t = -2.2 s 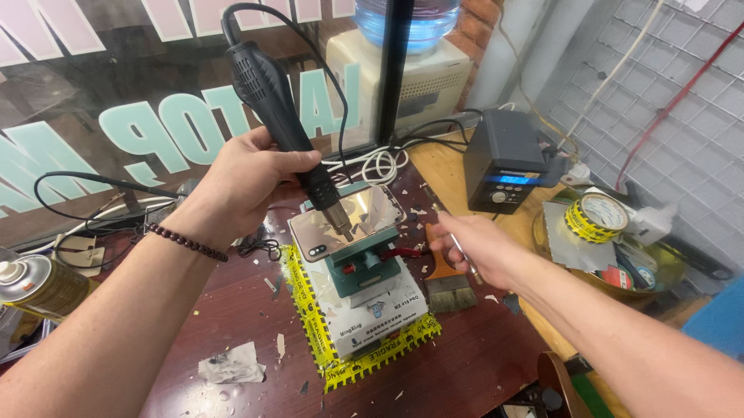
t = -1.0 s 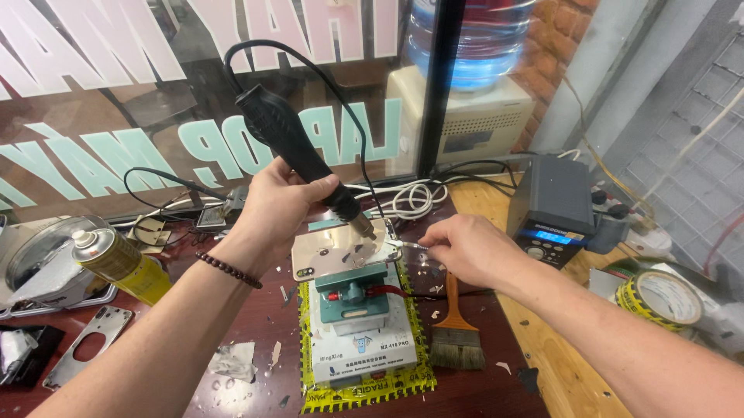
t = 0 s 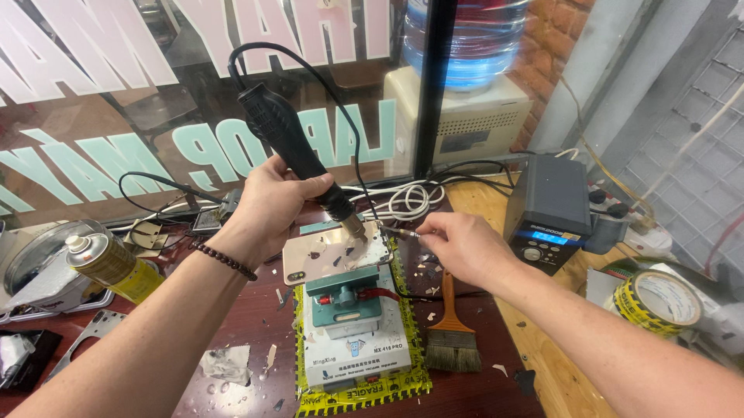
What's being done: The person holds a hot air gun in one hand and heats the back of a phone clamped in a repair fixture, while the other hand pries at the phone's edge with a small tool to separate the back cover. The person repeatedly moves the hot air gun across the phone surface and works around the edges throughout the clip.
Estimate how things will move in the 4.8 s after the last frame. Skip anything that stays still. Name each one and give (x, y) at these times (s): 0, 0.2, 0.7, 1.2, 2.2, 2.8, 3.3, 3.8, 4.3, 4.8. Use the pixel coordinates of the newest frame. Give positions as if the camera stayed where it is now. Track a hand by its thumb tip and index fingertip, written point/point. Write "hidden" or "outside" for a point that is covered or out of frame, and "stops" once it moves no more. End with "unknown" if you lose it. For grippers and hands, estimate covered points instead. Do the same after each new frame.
black hot air gun: (300, 156) (299, 154) (302, 152) (300, 148) (297, 148) (299, 144) (302, 144) (302, 141) (307, 143) (269, 158)
thin metal pry tool: (413, 235) (409, 239) (406, 240) (406, 230) (392, 236) (387, 239) (386, 237) (389, 231) (393, 229) (414, 226)
left hand: (328, 179)/(320, 170) (329, 174)/(319, 166) (332, 171)/(323, 162) (329, 170)/(319, 163) (325, 164)/(318, 158) (327, 159)/(320, 154) (328, 161)/(322, 154) (328, 160)/(320, 153) (332, 162)/(324, 154) (297, 171)/(290, 167)
right hand: (425, 240)/(424, 237) (421, 245)/(418, 240) (415, 245)/(417, 244) (418, 236)/(417, 233) (398, 245)/(390, 233) (395, 255)/(387, 245) (395, 254)/(386, 243) (403, 246)/(395, 234) (414, 240)/(401, 232) (423, 234)/(416, 229)

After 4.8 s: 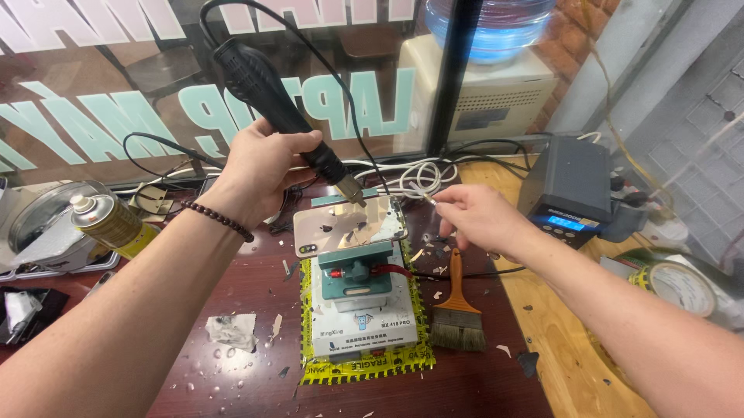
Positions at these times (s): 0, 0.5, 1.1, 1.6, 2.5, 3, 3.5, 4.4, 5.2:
black hot air gun: (286, 120) (308, 121) (315, 117) (319, 118) (303, 137) (305, 135) (303, 135) (295, 139) (295, 138)
thin metal pry tool: (432, 202) (413, 209) (413, 203) (416, 203) (429, 227) (434, 227) (427, 232) (460, 215) (431, 212)
left hand: (315, 136)/(308, 131) (338, 136)/(328, 131) (346, 131)/(336, 128) (348, 132)/(341, 130) (331, 146)/(324, 143) (330, 147)/(324, 144) (329, 147)/(322, 143) (316, 148)/(308, 146) (321, 147)/(314, 149)
right hand: (441, 210)/(433, 205) (427, 218)/(414, 211) (427, 208)/(415, 207) (427, 207)/(414, 205) (420, 216)/(412, 212) (421, 211)/(413, 206) (420, 216)/(410, 210) (469, 225)/(465, 226) (448, 218)/(452, 217)

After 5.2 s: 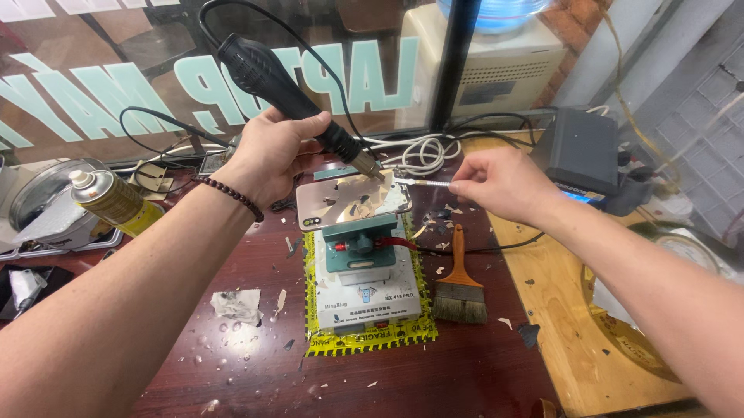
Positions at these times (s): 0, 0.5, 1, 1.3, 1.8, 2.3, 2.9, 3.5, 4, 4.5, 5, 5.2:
black hot air gun: (298, 104) (307, 103) (304, 106) (309, 102) (313, 102) (313, 99) (312, 97) (301, 104) (291, 103) (297, 103) stops
thin metal pry tool: (437, 183) (436, 179) (435, 179) (435, 179) (435, 175) (432, 181) (431, 178) (431, 171) (424, 161) (426, 193) (424, 201) (427, 195)
right hand: (454, 189)/(458, 188) (451, 182)/(453, 177) (448, 181)/(451, 180) (448, 182)/(451, 183) (448, 177)/(448, 178) (446, 184)/(447, 188) (445, 180)/(450, 183) (443, 173)/(443, 168) (440, 156)/(434, 152) (436, 203)/(447, 208) (429, 214)/(435, 226) (436, 210)/(442, 216)

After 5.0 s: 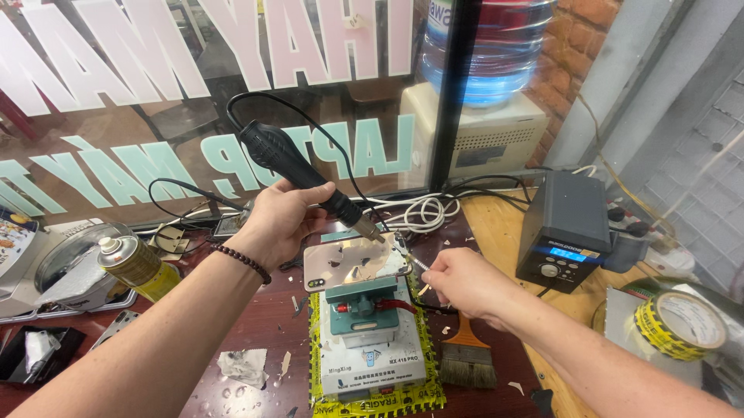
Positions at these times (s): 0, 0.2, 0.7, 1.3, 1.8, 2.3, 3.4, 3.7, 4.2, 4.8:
black hot air gun: (307, 179) (308, 179) (318, 180) (321, 173) (320, 169) (322, 168) (317, 175) (310, 181) (313, 184) (323, 179)
thin metal pry tool: (421, 265) (424, 259) (436, 246) (431, 238) (424, 232) (422, 236) (423, 254) (420, 262) (422, 269) (425, 258)
left hand: (331, 186)/(327, 188) (330, 187)/(326, 189) (340, 185)/(333, 186) (343, 182)/(336, 182) (344, 179)/(334, 179) (346, 179)/(337, 179) (341, 187)/(333, 187) (334, 193)/(329, 191) (336, 195)/(330, 193) (345, 193)/(338, 189)
right hand: (427, 277)/(432, 289) (433, 274)/(439, 279) (447, 254)/(448, 251) (444, 239)/(445, 238) (435, 231)/(435, 229) (432, 237)/(435, 239) (431, 260)/(439, 268) (428, 271)/(436, 278) (432, 272)/(441, 275) (432, 260)/(440, 262)

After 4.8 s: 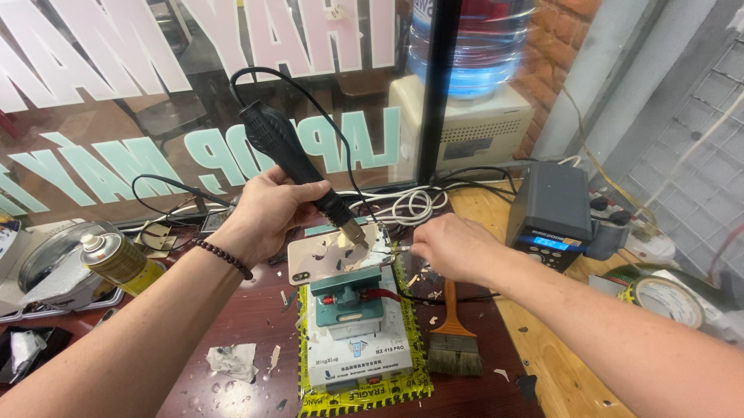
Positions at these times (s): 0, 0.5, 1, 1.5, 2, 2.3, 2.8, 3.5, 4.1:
black hot air gun: (302, 171) (300, 170) (305, 172) (304, 173) (301, 174) (287, 170) (290, 160) (299, 154) (296, 154)
right hand: (414, 250)/(422, 252) (409, 252)/(423, 259) (412, 256)/(421, 265) (409, 257)/(419, 272) (409, 257)/(421, 274) (410, 261)/(421, 269) (409, 260)/(417, 279) (424, 248)/(436, 255) (415, 242)/(425, 249)

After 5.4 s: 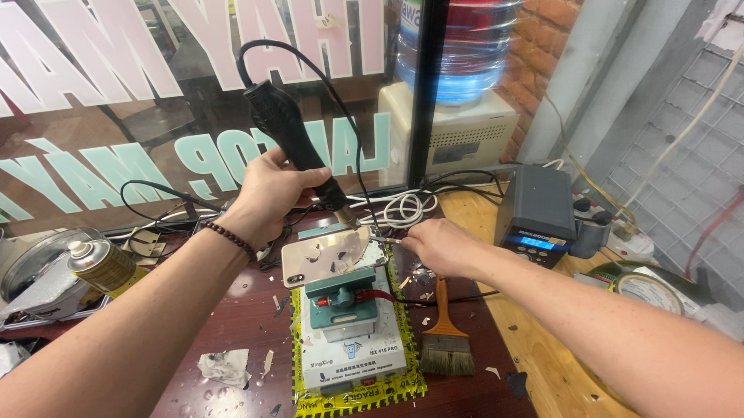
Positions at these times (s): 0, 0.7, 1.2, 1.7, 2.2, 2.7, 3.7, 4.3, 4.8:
black hot air gun: (300, 152) (303, 160) (298, 154) (284, 157) (276, 159) (294, 153) (294, 161) (303, 148) (308, 156)
thin metal pry tool: (395, 240) (396, 241) (395, 241) (408, 249) (399, 251) (401, 246) stops
left hand: (326, 173)/(318, 168) (325, 182)/(318, 174) (325, 174)/(317, 165) (311, 173)/(303, 169) (302, 174)/(296, 170) (320, 172)/(313, 164) (317, 183)/(312, 172) (329, 167)/(322, 160) (329, 176)/(323, 171)
right hand: (405, 243)/(411, 247) (406, 243)/(414, 249) (404, 242)/(414, 257) (419, 256)/(427, 257) (410, 255)/(420, 256) (410, 250)/(423, 253) stops

